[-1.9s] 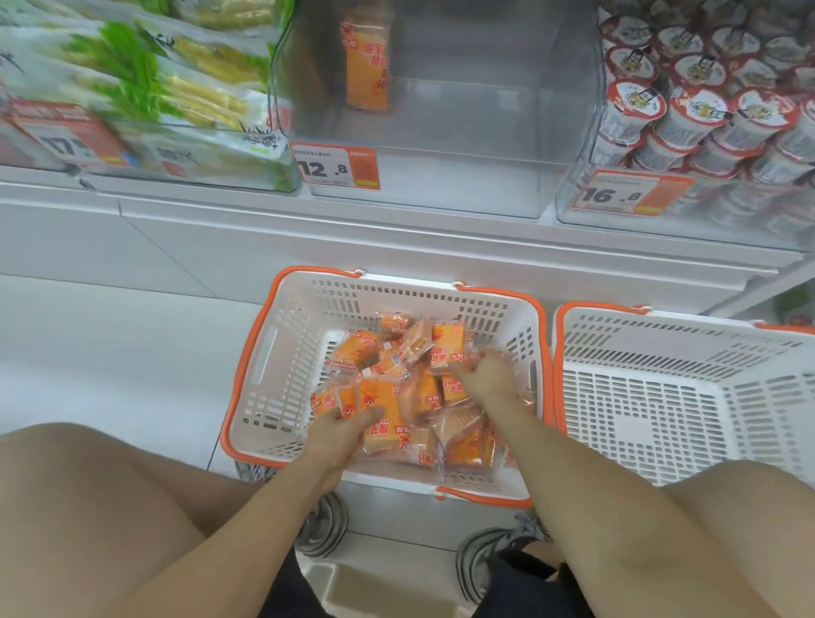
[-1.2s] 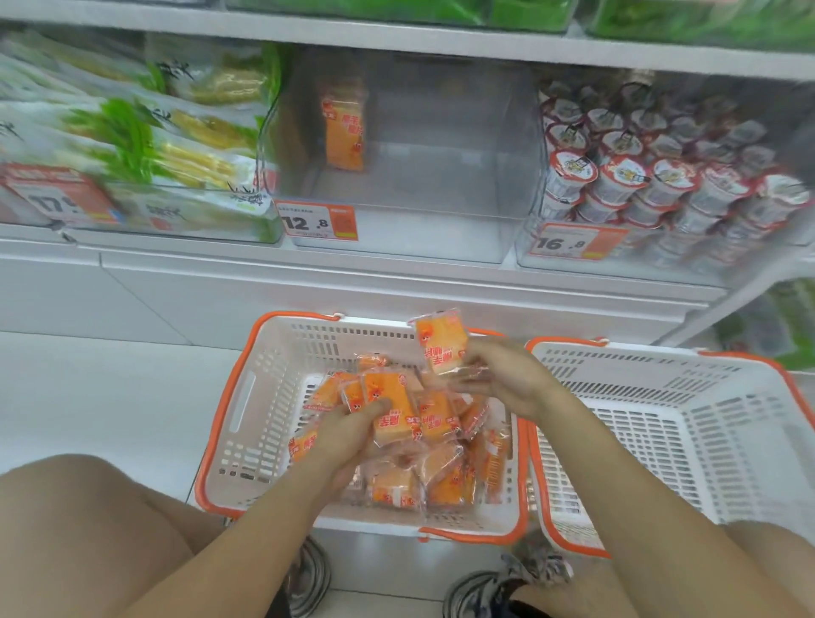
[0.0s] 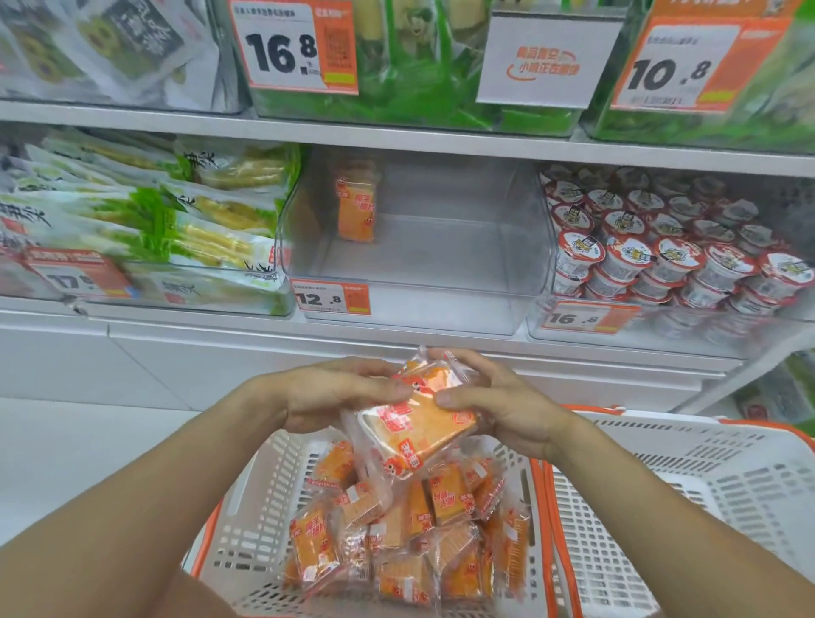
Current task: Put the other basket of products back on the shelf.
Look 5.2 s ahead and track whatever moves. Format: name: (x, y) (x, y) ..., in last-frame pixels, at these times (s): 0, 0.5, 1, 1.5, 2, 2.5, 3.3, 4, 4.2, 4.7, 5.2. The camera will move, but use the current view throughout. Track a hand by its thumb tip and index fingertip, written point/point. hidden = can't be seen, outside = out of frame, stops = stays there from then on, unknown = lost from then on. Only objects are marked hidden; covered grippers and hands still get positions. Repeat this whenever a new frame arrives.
bunch of orange snack packets: (415, 418) (421, 361) (398, 385) (374, 216) (345, 230) stops
bunch of orange snack packets: hidden hidden hidden hidden hidden hidden hidden hidden (373, 479) (376, 490) (401, 481)
left hand: (415, 397)/(421, 387) (409, 359)/(398, 339) (389, 393)/(401, 333) (316, 295)/(280, 243) (323, 288)/(278, 242) (322, 289)/(279, 245) (323, 290)/(279, 245) (335, 331)/(342, 321) (376, 482)/(376, 454) (393, 491)/(367, 498) (387, 475)/(406, 475)
right hand: (431, 408)/(422, 358) (435, 381)/(446, 365) (388, 431)/(401, 349) (358, 273)/(401, 190) (323, 251)/(368, 208) (331, 257)/(361, 220) (340, 262)/(368, 215) (407, 445)/(414, 435) (440, 509)/(447, 464) (433, 533)/(450, 520) (399, 508)/(412, 477)

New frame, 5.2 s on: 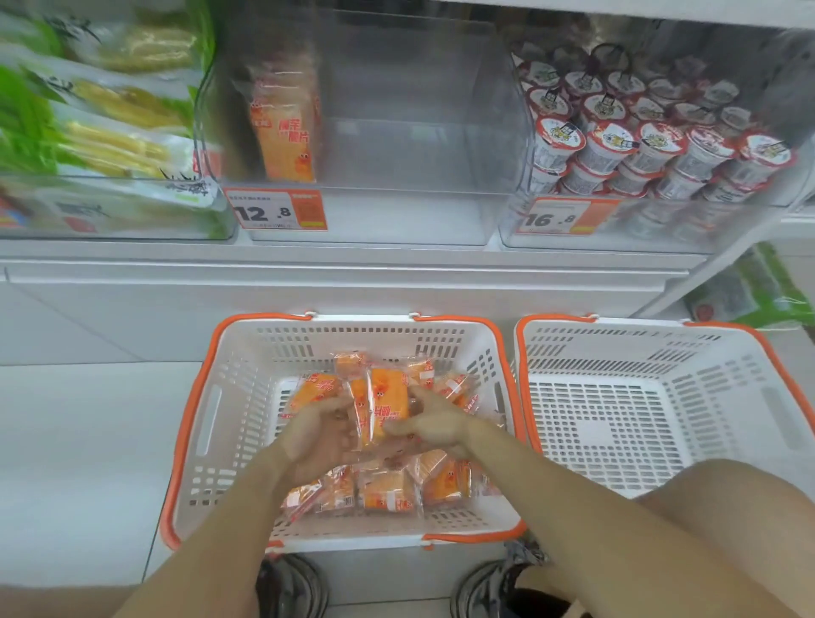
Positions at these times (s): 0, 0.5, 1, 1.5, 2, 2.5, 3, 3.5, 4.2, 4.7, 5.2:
bunch of orange snack packets: (378, 405) (335, 444) (332, 407) (356, 291) (349, 265) (367, 308) (387, 222) (372, 265) (290, 123) (266, 145) (270, 149)
left hand: (363, 401)/(382, 399) (341, 437)/(339, 432) (341, 405)/(341, 408) (351, 286)/(359, 293) (373, 262)/(335, 239) (390, 278)/(387, 250) (388, 203)/(341, 194) (393, 247)/(343, 175) (272, 195)/(197, 122) (261, 191)/(195, 124) (216, 172)/(185, 124)
right hand: (378, 431)/(388, 401) (408, 376)/(426, 373) (388, 380)/(396, 375) (379, 312)/(374, 264) (351, 313)/(355, 228) (387, 280)/(369, 239) (406, 226)/(421, 210) (370, 287)/(374, 228) (274, 161)/(308, 93) (270, 172)/(278, 157) (352, 251)/(345, 247)

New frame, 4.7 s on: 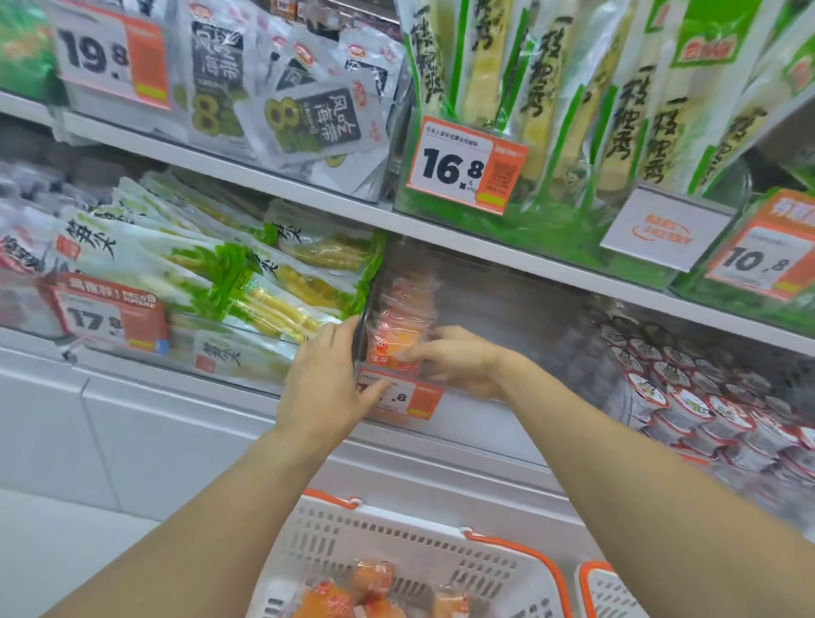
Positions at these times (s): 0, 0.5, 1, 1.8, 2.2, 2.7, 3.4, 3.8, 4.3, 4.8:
bunch of orange snack packets: hidden hidden outside outside outside outside outside (410, 564) (474, 466) (485, 480)
left hand: (390, 376)/(358, 314) (376, 357)/(372, 319) outside outside outside outside outside (430, 548)/(442, 557) (495, 450)/(485, 456) (538, 499)/(487, 450)
right hand: (402, 362)/(409, 351) (472, 455)/(470, 451) outside outside outside outside outside (450, 616)/(454, 585) (530, 535)/(502, 483) (510, 551)/(482, 490)

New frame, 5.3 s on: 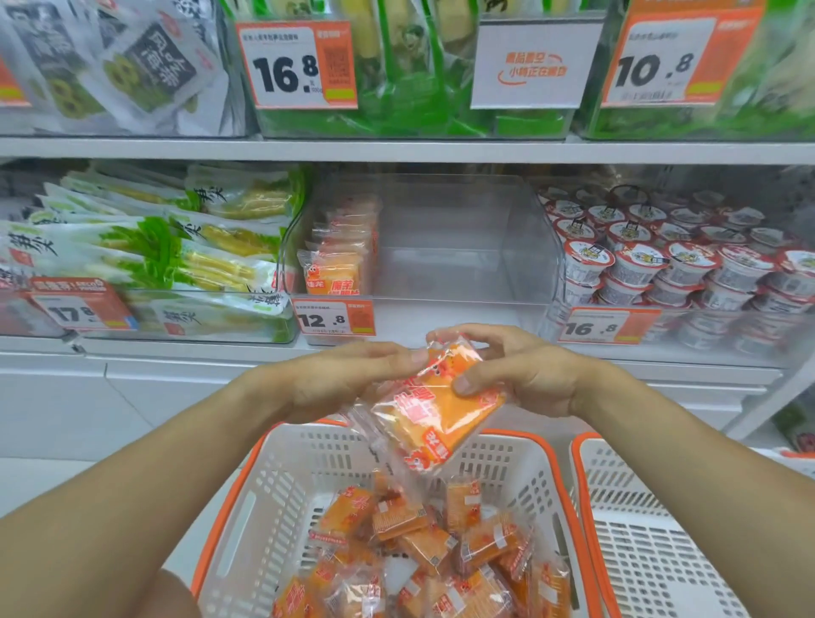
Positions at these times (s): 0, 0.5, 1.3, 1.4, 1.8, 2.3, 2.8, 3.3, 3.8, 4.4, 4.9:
bunch of orange snack packets: (428, 408) (403, 329) (423, 248) (416, 244) (406, 239) stops
bunch of orange snack packets: hidden hidden hidden hidden hidden hidden hidden hidden (383, 567) (411, 527) (421, 541)
left hand: (432, 366)/(431, 376) (416, 313)/(394, 291) (352, 306)/(341, 252) (357, 306)/(344, 259) (355, 311)/(345, 264) (352, 309)/(343, 263) (398, 384)/(397, 379) (371, 617)/(375, 561) (381, 534)/(356, 532) (401, 502)/(383, 483) (385, 500)/(415, 508)
right hand: (455, 396)/(427, 348) (407, 374)/(418, 341) (413, 271)/(417, 241) (408, 268)/(411, 240) (402, 256)/(421, 222) (393, 254)/(423, 220) (436, 443)/(432, 429) (510, 587)/(498, 529) (444, 496)/(471, 515) (445, 511)/(434, 517) (430, 497)/(423, 509)

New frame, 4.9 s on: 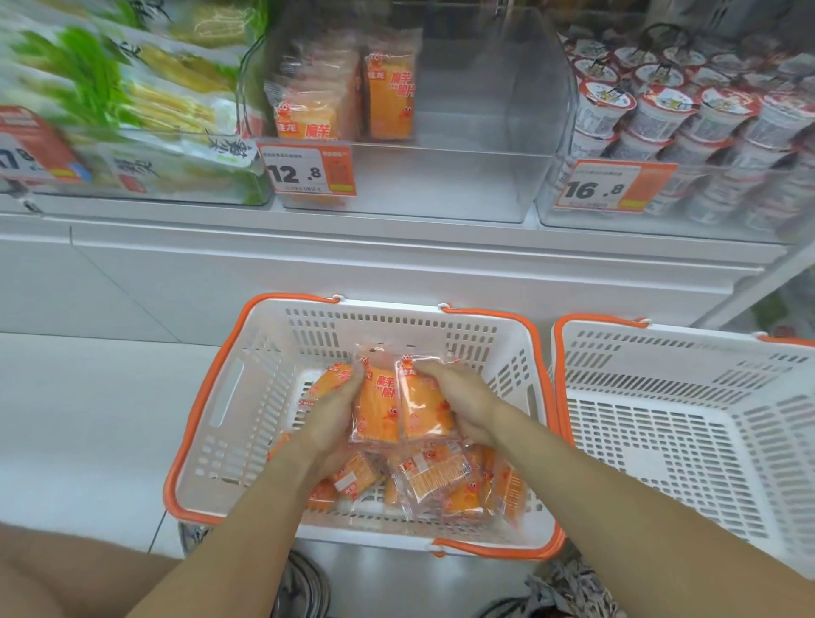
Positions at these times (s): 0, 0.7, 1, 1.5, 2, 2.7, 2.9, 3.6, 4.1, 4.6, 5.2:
bunch of orange snack packets: (400, 400) (360, 456) (350, 455) (365, 398) (381, 314) (417, 58) (387, 99) (391, 116) (388, 118) (386, 109) (386, 109)
left hand: (366, 363)/(396, 373) (368, 438)/(350, 432) (355, 432)/(345, 429) (362, 377)/(355, 374) (379, 283)/(375, 304) (334, 176)/(311, 79) (338, 194)/(320, 113) (340, 186)/(321, 106) (339, 186)/(321, 109) (340, 175)/(322, 100) (414, 473)/(411, 423)
right hand: (411, 363)/(404, 375) (445, 486)/(439, 451) (432, 470)/(442, 461) (382, 377)/(386, 357) (389, 304)/(367, 310) (400, 111)/(446, 37) (392, 140)/(401, 110) (379, 138)/(408, 79) (378, 143)/(405, 80) (424, 88)/(447, 61) (492, 488)/(481, 427)

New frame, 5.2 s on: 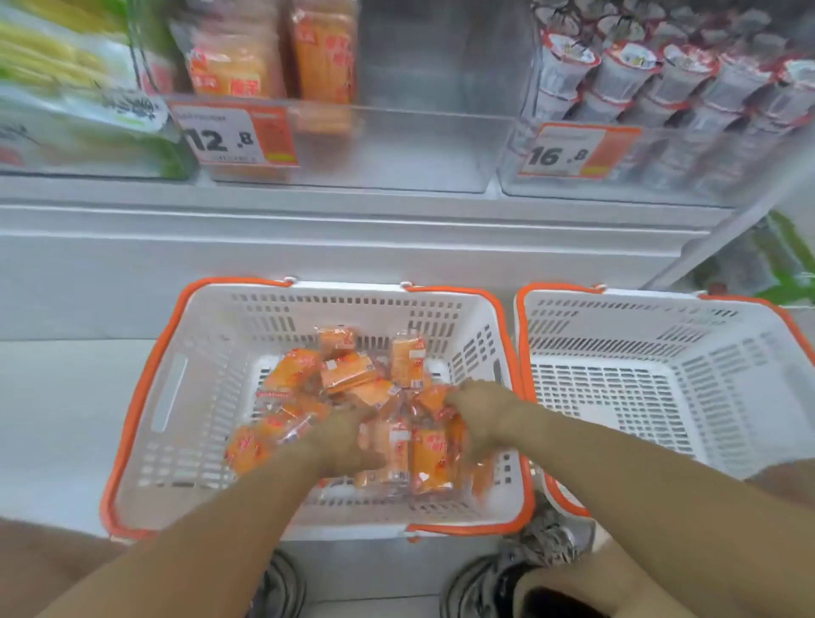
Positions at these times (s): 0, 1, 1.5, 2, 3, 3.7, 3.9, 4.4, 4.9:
bunch of orange snack packets: (390, 450) (403, 456) (403, 430) (403, 429) (401, 344) (265, 158) (266, 132) (225, 118) (224, 103)
left hand: (386, 463)/(379, 411) (433, 477)/(370, 440) (401, 423)/(427, 420) (411, 423)/(413, 414) (405, 361)/(382, 332) (274, 113)/(273, 140) (284, 99)/(270, 114) (225, 74)/(222, 91) (221, 64)/(215, 69)
right hand: (464, 468)/(450, 407) (450, 415)/(469, 383) (432, 407)/(459, 413) (423, 369)/(428, 384) (416, 364)/(418, 340) (420, 38)/(417, 44) (343, 85)/(365, 88) (338, 119)/(316, 83) (357, 37)/(366, 76)

